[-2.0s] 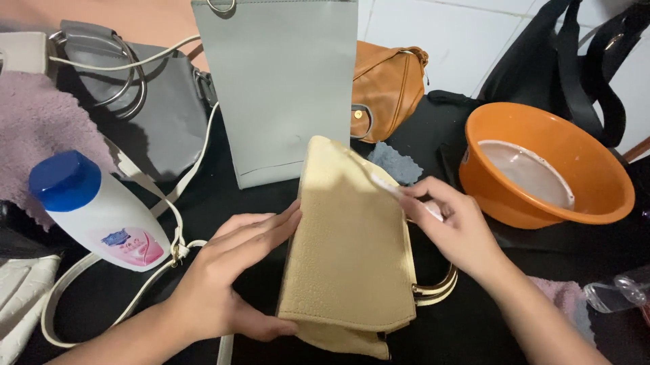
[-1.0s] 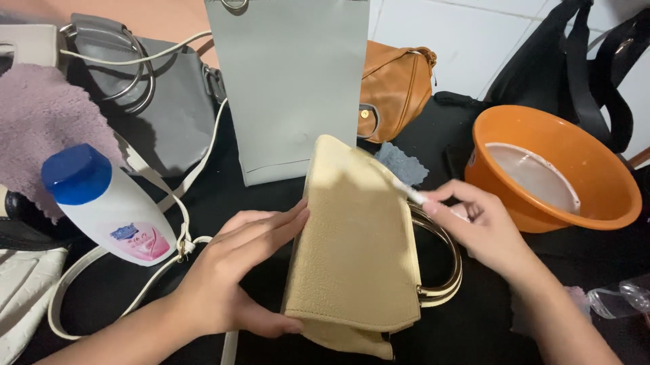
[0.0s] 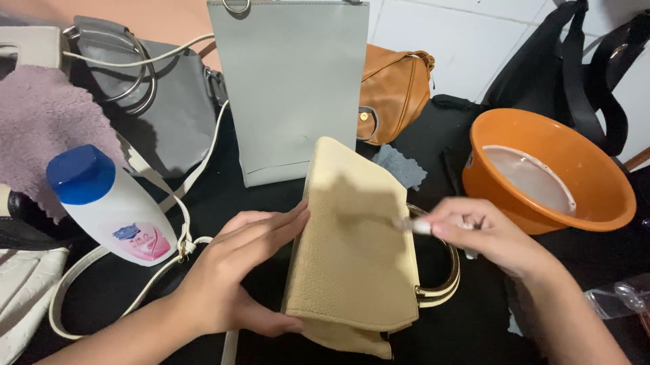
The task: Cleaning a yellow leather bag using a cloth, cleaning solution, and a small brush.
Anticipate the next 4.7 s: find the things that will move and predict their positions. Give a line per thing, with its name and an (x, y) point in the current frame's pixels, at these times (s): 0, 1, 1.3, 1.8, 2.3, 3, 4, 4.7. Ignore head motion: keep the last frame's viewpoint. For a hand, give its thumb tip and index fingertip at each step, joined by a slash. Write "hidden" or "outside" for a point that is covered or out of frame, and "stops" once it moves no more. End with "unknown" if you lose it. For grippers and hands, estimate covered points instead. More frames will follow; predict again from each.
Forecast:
white toothbrush: (408, 224) (393, 185) (385, 188) (400, 225) (398, 260) (413, 212) (406, 253) (399, 269)
left hand: (306, 331)/(303, 217) (309, 329)/(301, 218) (310, 329)/(301, 220) (308, 332)/(299, 223) (301, 340)/(303, 200) stops
right hand: (431, 222)/(422, 227) (415, 201)/(407, 199) (408, 202)/(405, 204) (417, 228)/(413, 230) (417, 256)/(422, 258) (438, 228)/(429, 225) (427, 261)/(428, 262) (419, 273)/(423, 275)

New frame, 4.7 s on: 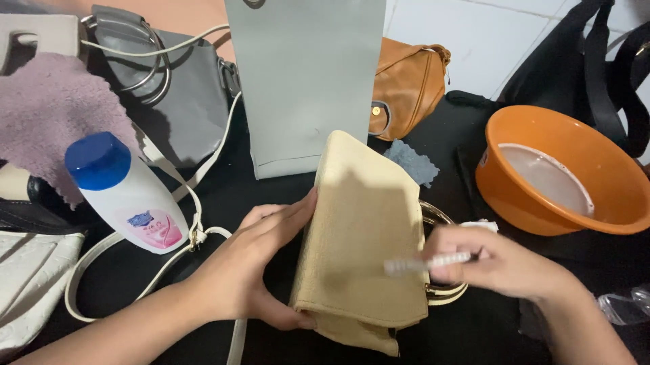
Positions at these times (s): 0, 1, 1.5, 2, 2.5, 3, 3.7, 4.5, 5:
white toothbrush: (410, 266) (435, 247) (450, 282) (457, 277) (449, 257) (459, 265) (451, 250) (442, 256) (441, 286)
right hand: (431, 270)/(435, 272) (457, 254)/(444, 252) (472, 271)/(457, 269) (481, 268)/(466, 265) (479, 257)/(459, 259) (491, 260)/(470, 260) (485, 247)/(461, 247) (469, 258)/(442, 255) (468, 276)/(439, 270)

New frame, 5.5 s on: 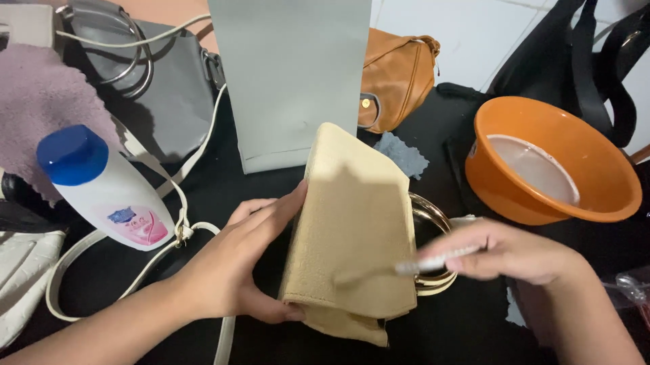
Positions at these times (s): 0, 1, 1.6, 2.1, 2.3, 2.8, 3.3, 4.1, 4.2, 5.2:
white toothbrush: (416, 267) (431, 237) (438, 232) (450, 241) (444, 234) (454, 244) (462, 245) (472, 279) (467, 274) (452, 249)
right hand: (448, 264)/(421, 257) (459, 241)/(431, 232) (476, 231)/(441, 225) (485, 243)/(459, 242) (488, 249)/(459, 249) (488, 249)/(457, 247) (496, 240)/(463, 239) (505, 271)/(476, 271) (499, 264)/(476, 264) (486, 246)/(455, 240)

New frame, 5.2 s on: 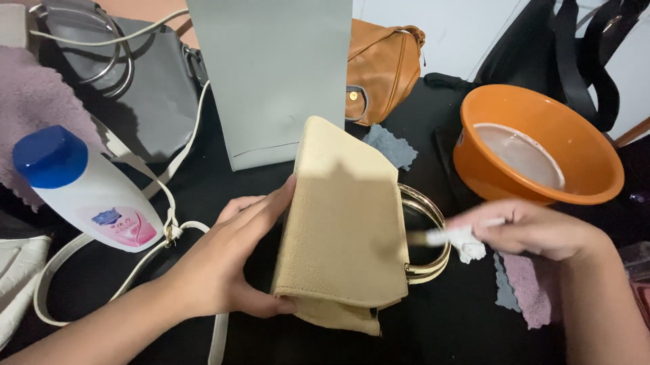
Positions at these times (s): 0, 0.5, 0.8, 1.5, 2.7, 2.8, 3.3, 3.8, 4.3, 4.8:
white toothbrush: (443, 236) (455, 237) (451, 208) (446, 208) (437, 187) (428, 200) (432, 178) (422, 209) (420, 216) (418, 192)
right hand: (476, 233)/(446, 227) (492, 234)/(458, 227) (487, 220)/(451, 210) (481, 216)/(448, 195) (473, 210)/(437, 189) (468, 217)/(433, 198) (468, 207)/(435, 185) (460, 221)/(426, 203) (449, 226)/(412, 206) (459, 217)/(418, 204)

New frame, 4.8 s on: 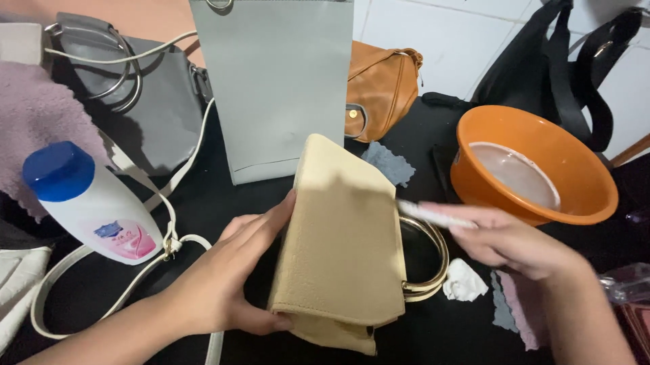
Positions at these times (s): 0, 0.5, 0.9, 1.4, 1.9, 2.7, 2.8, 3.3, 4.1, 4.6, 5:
white toothbrush: (414, 211) (405, 249) (389, 228) (374, 201) (381, 207) (409, 206) (400, 207) (409, 266) (407, 203) (417, 265) (422, 212)
yellow leather bag with gold ring handles: (341, 245) (341, 245) (342, 245) (341, 244) (341, 245) (350, 245) (349, 247) (351, 245) stops
left hand: (293, 332)/(295, 194) (295, 333)/(292, 192) (294, 332)/(293, 192) (295, 335)/(295, 194) (295, 331)/(297, 210) (304, 321)/(291, 246) (303, 324)/(293, 245) (300, 326)/(299, 225) (304, 319)/(297, 239) (299, 320)/(297, 232) (303, 317)/(301, 218)
right hand: (455, 236)/(414, 223) (439, 256)/(407, 229) (426, 245)/(398, 218) (401, 216)/(383, 195) (411, 222)/(388, 209) (430, 221)/(407, 208) (425, 227)/(418, 219) (443, 264)/(411, 254) (431, 227)/(404, 210) (449, 260)/(415, 251) (455, 237)/(442, 240)

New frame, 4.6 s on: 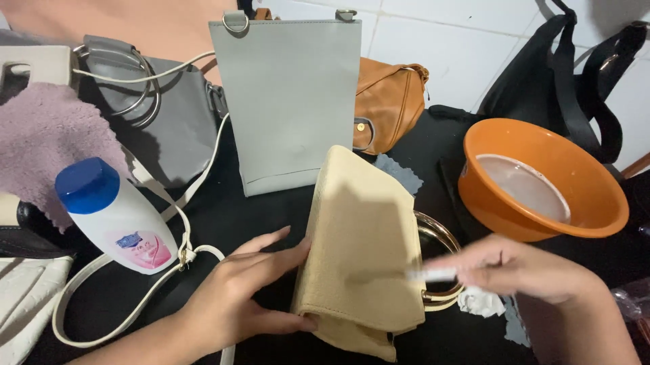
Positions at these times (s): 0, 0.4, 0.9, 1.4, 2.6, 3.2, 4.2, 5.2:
white toothbrush: (425, 275) (429, 222) (423, 262) (422, 215) (422, 231) (403, 228) (428, 263) (431, 225)
left hand: (308, 328)/(307, 241) (312, 325)/(310, 227) (311, 326)/(307, 239) (314, 323)/(307, 243) (313, 325)/(312, 224) (310, 328)/(310, 234) (310, 327)/(306, 237) (313, 326)/(308, 249)
right hand: (457, 270)/(423, 261) (462, 247)/(449, 250) (455, 261)/(425, 252) (447, 234)/(421, 215) (445, 253)/(417, 239) (436, 259)/(412, 248) (456, 266)/(421, 259) (465, 244)/(433, 232)

